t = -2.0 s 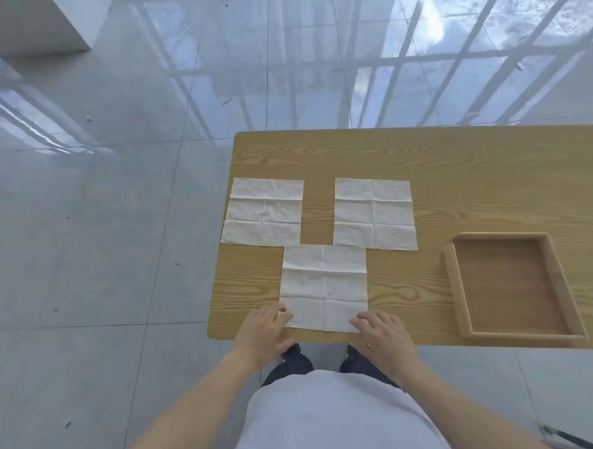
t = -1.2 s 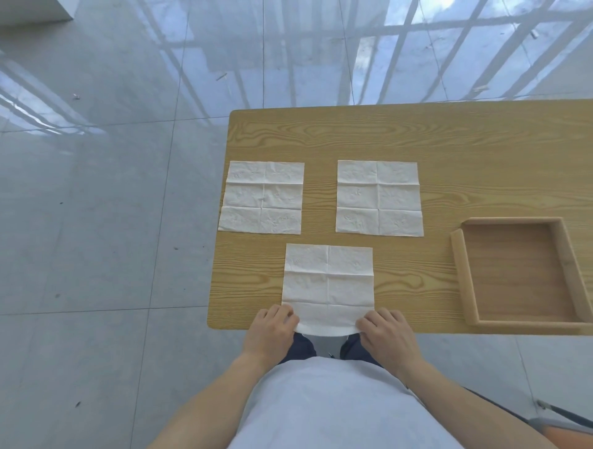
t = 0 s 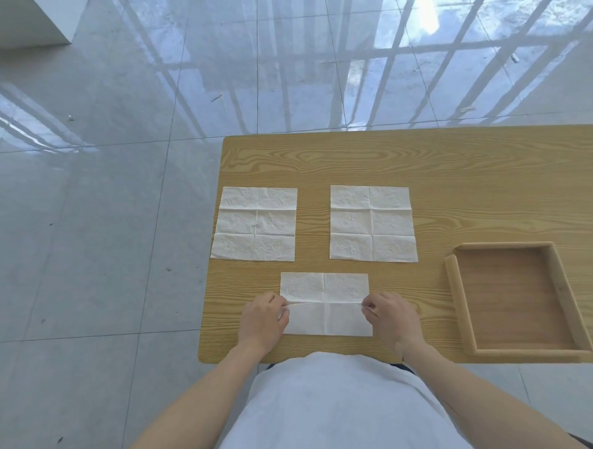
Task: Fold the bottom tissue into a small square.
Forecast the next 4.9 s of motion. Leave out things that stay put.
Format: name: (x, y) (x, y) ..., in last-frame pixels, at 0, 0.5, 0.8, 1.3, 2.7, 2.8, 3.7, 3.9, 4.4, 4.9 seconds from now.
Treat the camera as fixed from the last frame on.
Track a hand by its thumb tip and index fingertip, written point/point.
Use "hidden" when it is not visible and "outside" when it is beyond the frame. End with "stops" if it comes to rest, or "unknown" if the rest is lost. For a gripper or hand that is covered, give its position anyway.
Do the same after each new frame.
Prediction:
left hand: (285, 305)/(285, 304) (292, 307)/(292, 293) (292, 301)/(291, 297) (290, 298)/(290, 298) (274, 331)/(282, 325) (277, 332)/(286, 324) (322, 324)/(310, 297) (302, 321)/(290, 294) (291, 310)/(282, 284) (291, 310)/(289, 299)
right hand: (366, 303)/(364, 305) (356, 306)/(354, 290) (357, 304)/(357, 300) (360, 305)/(361, 305) (379, 332)/(370, 324) (380, 335)/(367, 320) (336, 318)/(344, 290) (354, 316)/(364, 289) (380, 319)/(393, 291) (378, 323)/(392, 292)

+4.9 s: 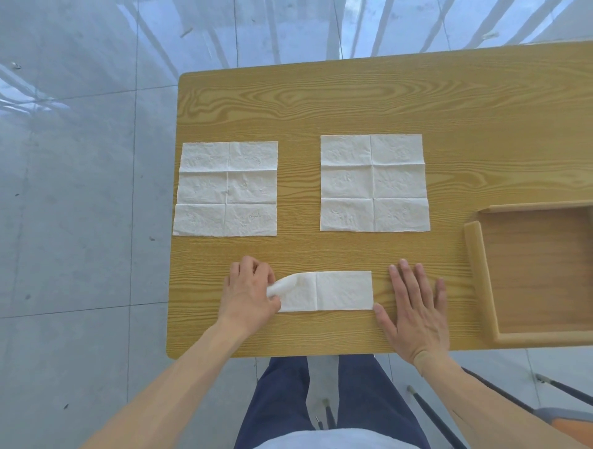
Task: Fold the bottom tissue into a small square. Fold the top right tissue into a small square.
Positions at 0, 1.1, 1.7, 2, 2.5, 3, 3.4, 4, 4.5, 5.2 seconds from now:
white paper tissue: (320, 291) (351, 286) (343, 289) (336, 281) (312, 263) (317, 263) stops
left hand: (274, 294)/(271, 282) (368, 290)/(358, 272) (328, 334)/(326, 299) (314, 320)/(317, 290) (291, 301)/(293, 275) (301, 271)/(301, 261) (319, 240)/(318, 232) (330, 231)/(328, 226) (335, 225)/(333, 228) (322, 217)/(322, 216)
right hand: (379, 305)/(396, 267) (385, 301)/(396, 267) (367, 327)/(365, 292) (356, 313)/(354, 282) (330, 299)/(330, 269) (366, 277)/(365, 264) (404, 250)/(404, 242) (418, 227)/(421, 229) (398, 240)/(401, 224) (408, 212)/(407, 210)

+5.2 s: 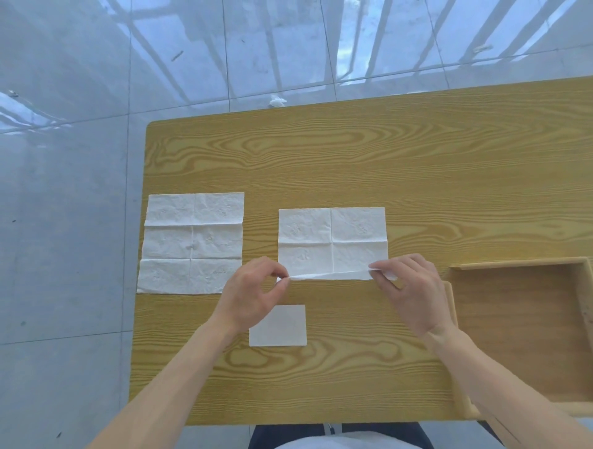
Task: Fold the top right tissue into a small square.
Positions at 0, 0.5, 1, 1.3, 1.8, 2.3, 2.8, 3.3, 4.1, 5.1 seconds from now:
white paper tissue: (333, 245) (331, 244) (332, 244) (333, 245) (333, 246) (326, 217) (320, 247) (320, 248) (324, 248) (319, 247)
left hand: (285, 279)/(285, 278) (283, 251)/(282, 246) (283, 253)/(279, 238) (287, 251)/(286, 239) (287, 243)/(287, 244) (272, 216)/(273, 215) (271, 269)/(273, 265) (328, 255)/(311, 222) (306, 255)/(290, 223) (286, 243)/(272, 247)
right hand: (376, 272)/(375, 269) (373, 247)/(373, 243) (375, 249)/(377, 232) (372, 250)/(373, 240) (371, 247)/(373, 246) (377, 220)/(380, 221) (366, 267)/(367, 260) (319, 260)/(326, 223) (353, 257)/(374, 222) (361, 284)/(389, 247)

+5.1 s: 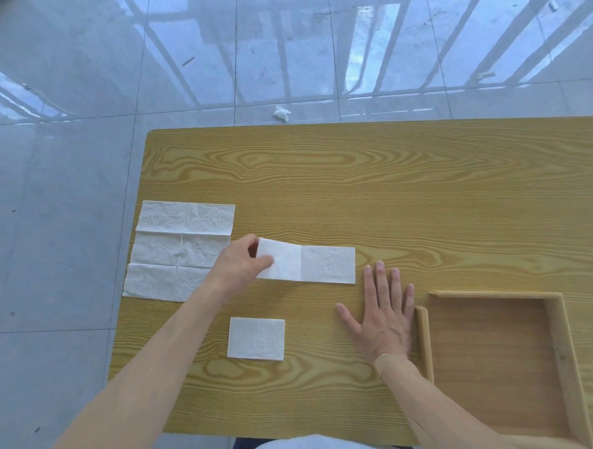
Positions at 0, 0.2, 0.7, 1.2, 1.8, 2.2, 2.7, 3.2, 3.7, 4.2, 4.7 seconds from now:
white paper tissue: (303, 263) (313, 262) (340, 263) (338, 260) (328, 264) (328, 266) (330, 266) (274, 305) (242, 353) (240, 344) (241, 342)
left hand: (270, 258)/(256, 261) (293, 251)/(286, 250) (336, 264)/(328, 261) (354, 264)/(336, 269) (309, 257)/(299, 236) (313, 259)/(305, 244) (306, 259)/(307, 255) (258, 288)/(257, 283) (236, 345)/(235, 341) (235, 338)/(229, 335) (235, 336)/(230, 334)
right hand: (341, 302)/(372, 268) (342, 303)/(373, 268) (341, 303)/(372, 269) (341, 304)/(372, 269) (344, 261)/(361, 233) (340, 263)/(349, 244) (343, 264)/(348, 252) (303, 305)/(304, 301) (275, 350)/(278, 348) (275, 342)/(280, 346) (277, 339)/(281, 344)

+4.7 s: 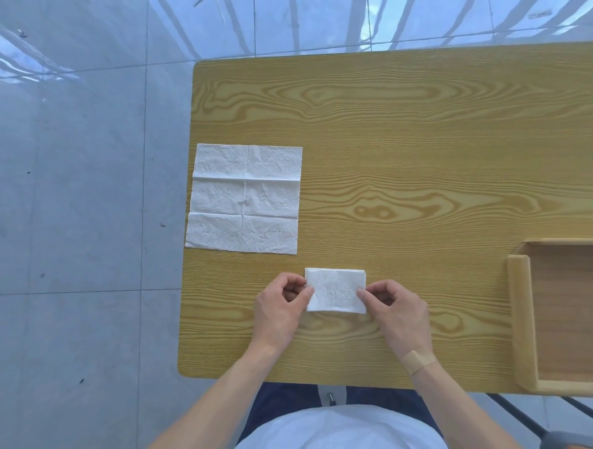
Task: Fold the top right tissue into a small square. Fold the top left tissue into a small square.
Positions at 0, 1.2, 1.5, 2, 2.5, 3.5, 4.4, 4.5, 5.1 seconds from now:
white paper tissue: (335, 291) (334, 288) (334, 288) (332, 292) (323, 292) stops
white paper tissue: (245, 197) (245, 197) (245, 197) (245, 197) (245, 197) (245, 197) (243, 204) (243, 205) (233, 222)
left hand: (312, 288)/(308, 285) (312, 285)/(306, 284) (312, 286)/(306, 285) (306, 287)/(298, 290) (276, 323)/(269, 299) (178, 281)/(185, 258) (198, 250)/(190, 251) (197, 250)/(191, 251) (184, 255)/(181, 256)
right hand: (359, 291)/(364, 295) (359, 287)/(366, 295) (359, 287)/(367, 295) (359, 287)/(369, 294) (341, 312)/(344, 289) (269, 278)/(269, 258) (287, 268)/(278, 264) (285, 267)/(276, 264) (266, 263)/(262, 263)

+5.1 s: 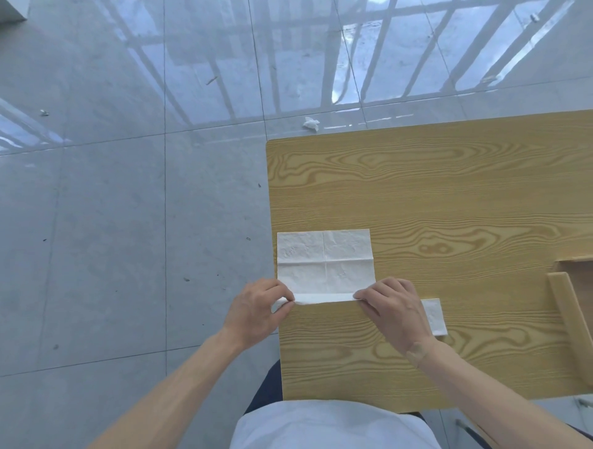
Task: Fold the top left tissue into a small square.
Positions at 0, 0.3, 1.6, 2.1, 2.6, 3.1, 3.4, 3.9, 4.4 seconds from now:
white paper tissue: (326, 268) (326, 271) (325, 269) (324, 269) (325, 269) (326, 268) (328, 246) (325, 266) (326, 268)
left hand: (290, 302)/(290, 303) (301, 314)/(297, 300) (278, 275)/(269, 276) (289, 275)/(287, 266) (290, 273)/(287, 273) (289, 267)/(289, 269) (288, 246)/(289, 246) (284, 280)/(284, 281) (316, 282)/(308, 267)
right hand: (361, 301)/(360, 301) (357, 299)/(357, 298) (368, 275)/(370, 264) (361, 276)/(360, 266) (359, 271)/(361, 268) (362, 265)/(364, 264) (371, 244)/(372, 243) (367, 280)/(369, 279) (348, 278)/(347, 257)

